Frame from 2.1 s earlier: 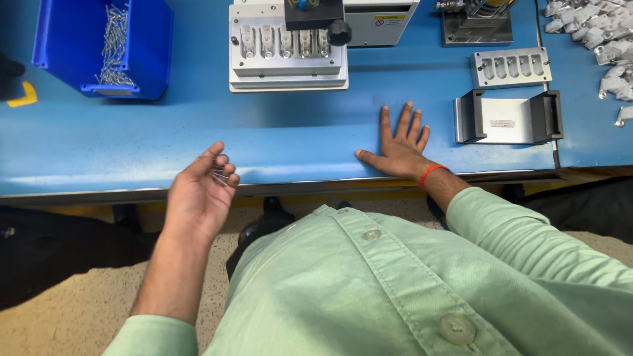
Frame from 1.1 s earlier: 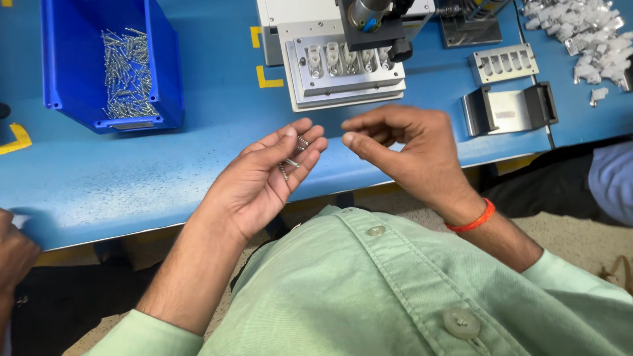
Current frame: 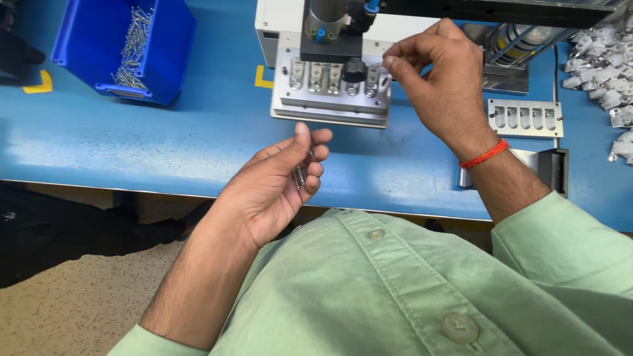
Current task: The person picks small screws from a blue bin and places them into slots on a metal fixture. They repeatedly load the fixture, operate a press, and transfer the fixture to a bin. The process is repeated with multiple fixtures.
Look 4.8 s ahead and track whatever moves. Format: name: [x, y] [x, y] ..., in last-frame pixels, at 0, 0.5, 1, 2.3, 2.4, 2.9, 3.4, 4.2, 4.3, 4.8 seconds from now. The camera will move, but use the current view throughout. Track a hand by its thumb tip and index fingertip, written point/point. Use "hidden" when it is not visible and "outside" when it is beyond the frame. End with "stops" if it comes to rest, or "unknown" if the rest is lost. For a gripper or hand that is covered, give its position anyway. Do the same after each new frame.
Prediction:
handful of small screws: [301, 173] [298, 156] [320, 132] [273, 156] [276, 156] [285, 154] [293, 136] [200, 143] [194, 147] [202, 140]
left hand: [303, 126]/[327, 138] [304, 131]/[325, 126] [312, 118]/[327, 120] [274, 137]/[283, 147] [277, 137]/[286, 147] [284, 136]/[293, 145] [288, 118]/[301, 125] [192, 123]/[209, 128] [187, 129]/[204, 134] [195, 119]/[209, 123]
right hand: [388, 60]/[392, 58] [390, 61]/[402, 40] [407, 113]/[413, 112] [414, 134]/[414, 134] [413, 136]/[414, 136] [395, 156]/[398, 156] [338, 159]/[338, 160] outside outside outside

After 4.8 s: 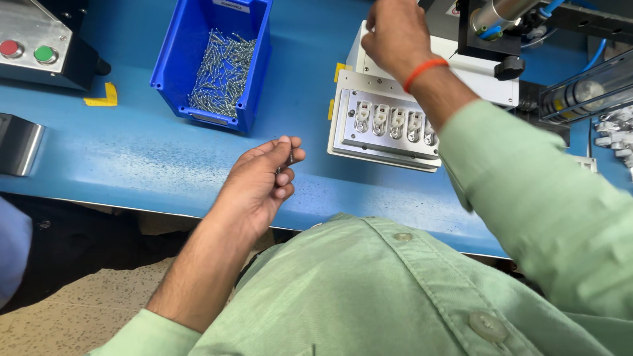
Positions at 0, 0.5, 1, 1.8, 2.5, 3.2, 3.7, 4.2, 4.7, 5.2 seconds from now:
handful of small screws: [288, 161] [311, 172] [314, 172] [321, 161] hidden hidden hidden hidden [341, 175] [356, 157]
left hand: [286, 140]/[297, 145] [315, 146]/[324, 151] [318, 148]/[329, 153] [323, 151]/[335, 150] [369, 140]/[390, 156] [338, 161]/[354, 166] [372, 154]/[375, 163] [382, 138]/[386, 150] [346, 190]/[352, 148] [369, 161]/[362, 111]
right hand: [371, 35]/[372, 24] [446, 100]/[448, 92] [451, 117]/[454, 109] [408, 138]/[410, 119] [450, 105]/[450, 101] [427, 110]/[433, 107] [413, 138]/[413, 121] [421, 125]/[423, 119] [407, 107]/[409, 100] [369, 152]/[369, 138]

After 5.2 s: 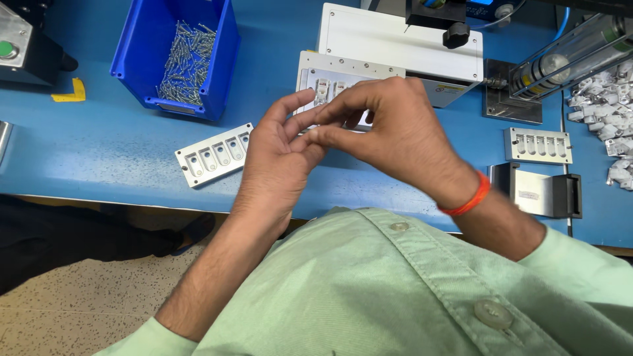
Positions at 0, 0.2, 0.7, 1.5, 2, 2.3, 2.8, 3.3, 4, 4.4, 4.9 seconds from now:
metal five-slot fixture with white parts: [346, 95] [346, 95] [346, 95] [346, 95] [346, 95] [346, 95] [346, 95] [347, 101] [232, 99] [210, 153] [230, 208]
handful of small screws: [314, 141] [319, 133] [333, 111] [288, 86] [324, 98] hidden hidden hidden hidden hidden hidden
left hand: [324, 143]/[315, 93] [330, 127]/[323, 90] [337, 121]/[336, 80] [291, 97]/[277, 78] [313, 99]/[301, 87] [328, 95]/[315, 80] [275, 114]/[271, 108] [259, 146]/[263, 140] [216, 162]/[224, 156] [185, 183]/[194, 174] [185, 214]/[194, 202]
right hand: [321, 133]/[321, 119] [324, 120]/[333, 113] [343, 113]/[342, 106] [351, 93]/[356, 86] [344, 96]/[341, 77] [345, 96]/[346, 87] [332, 89]/[334, 80] [349, 142]/[355, 76] [262, 136]/[253, 58] [247, 180]/[236, 106] [263, 220]/[249, 146]

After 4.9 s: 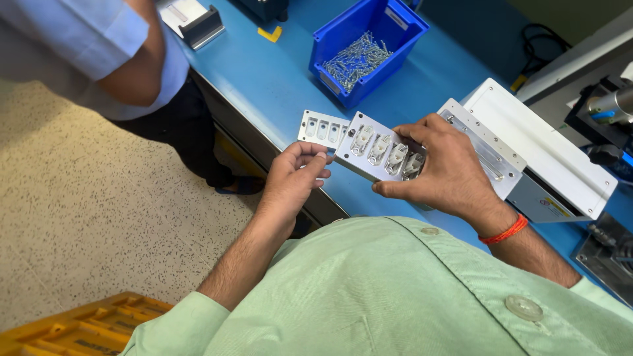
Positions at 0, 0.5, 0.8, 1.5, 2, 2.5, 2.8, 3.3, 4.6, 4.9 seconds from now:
metal five-slot fixture with white parts: [392, 158] [388, 123] [391, 55] [374, 51] [385, 40] [385, 40] [385, 40] hidden hidden hidden
empty metal five-slot fixture: [326, 131] [326, 131] [326, 131] [326, 131] [345, 133] [334, 145] [390, 195] [522, 255] [534, 260] [534, 260]
left hand: [322, 155]/[327, 153] [307, 174]/[312, 170] [301, 186]/[305, 182] [287, 187]/[290, 182] [295, 159]/[298, 157] [352, 165]/[355, 163] [389, 167]/[390, 170] [405, 165]/[406, 169] [345, 48]/[348, 48] [340, 43]/[349, 50]
right hand: [379, 192]/[399, 136] [380, 158]/[402, 100] [380, 75]/[403, 43] [359, 60]/[382, 55] [332, 161]/[332, 138] [347, 167]/[334, 149] [408, 218]/[396, 198] [542, 284]/[523, 251] [436, 258]/[468, 249] [436, 258]/[469, 250]

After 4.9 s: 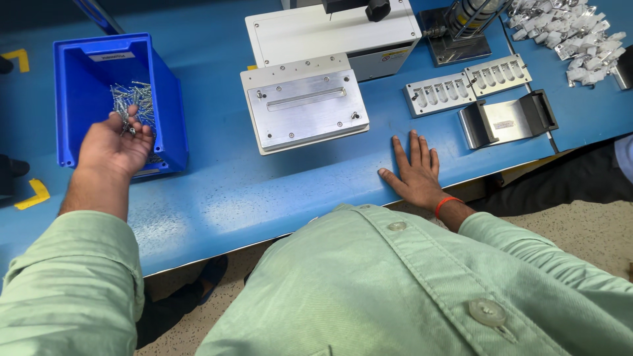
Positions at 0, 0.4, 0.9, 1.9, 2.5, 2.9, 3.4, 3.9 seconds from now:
metal five-slot fixture with white parts: hidden hidden hidden [530, 107] [530, 107] [530, 107] [524, 109] [464, 77]
handful of small screws: [129, 125] [136, 120] [136, 118] [139, 120] [115, 119] [125, 115] [125, 121] [133, 128]
left hand: [118, 112]/[134, 108] [121, 114]/[135, 113] [134, 115]/[132, 108] [137, 117]/[128, 101] [132, 127]/[124, 123] [136, 123]/[133, 121] [136, 119]/[133, 127] [141, 124]/[138, 125]

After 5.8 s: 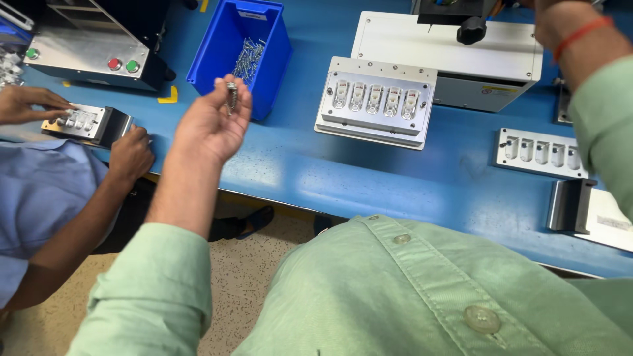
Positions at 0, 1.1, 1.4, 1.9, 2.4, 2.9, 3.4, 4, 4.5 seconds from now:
handful of small screws: [231, 97] [395, 117] [390, 115] [395, 106] [371, 112] [333, 116] [290, 143] [285, 153] [351, 130]
small tangled screws: hidden [403, 109] [415, 98] [423, 81] [404, 92] [359, 103] [326, 110] hidden hidden
left hand: [222, 75]/[234, 76] [391, 93]/[412, 111] [377, 87]/[409, 98] [371, 83]/[410, 87] [386, 96]/[398, 99] [349, 106]/[363, 114] [284, 132]/[299, 131] [287, 138]/[296, 143] [361, 126]/[370, 133]
right hand: outside [405, 124]/[404, 98] [413, 111]/[418, 92] [421, 94]/[430, 80] [397, 106]/[410, 88] [356, 118]/[365, 102] [328, 126]/[328, 113] [270, 66]/[278, 39] [365, 124]/[365, 112]

